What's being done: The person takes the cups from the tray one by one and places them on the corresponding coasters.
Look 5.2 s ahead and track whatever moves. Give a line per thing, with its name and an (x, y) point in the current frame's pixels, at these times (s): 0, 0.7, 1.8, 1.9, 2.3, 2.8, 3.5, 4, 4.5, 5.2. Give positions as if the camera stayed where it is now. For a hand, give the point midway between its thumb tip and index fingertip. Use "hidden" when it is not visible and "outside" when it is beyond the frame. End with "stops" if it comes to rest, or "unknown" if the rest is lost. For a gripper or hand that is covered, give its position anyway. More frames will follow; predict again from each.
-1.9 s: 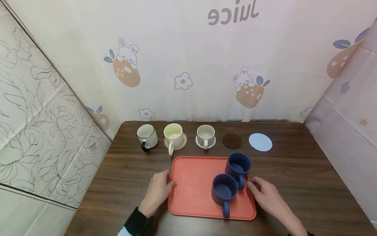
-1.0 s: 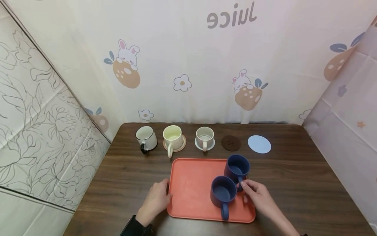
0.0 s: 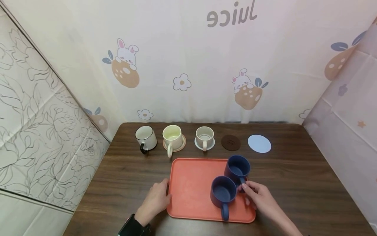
dark blue mug: (237, 168) (237, 169) (238, 162) (239, 161) (239, 153) (236, 144) (234, 136) stops
right hand: (246, 188) (247, 186) (250, 177) (250, 175) (251, 165) (247, 156) (244, 146) stops

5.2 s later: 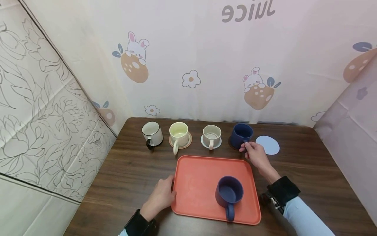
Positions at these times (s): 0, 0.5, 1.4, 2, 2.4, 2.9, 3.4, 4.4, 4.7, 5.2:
right hand: (251, 145) (252, 147) (255, 192) (247, 210) (241, 219) (238, 218) (243, 216) (249, 213) stops

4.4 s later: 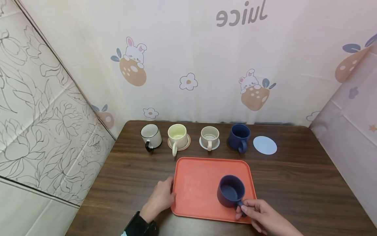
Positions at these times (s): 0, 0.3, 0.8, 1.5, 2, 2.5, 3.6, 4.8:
dark blue mug: (231, 191) (231, 191) (231, 190) (239, 179) (251, 167) (261, 159) (268, 142) (269, 138)
right hand: (247, 212) (247, 211) (248, 210) (256, 198) (267, 184) (274, 175) (280, 153) (279, 147)

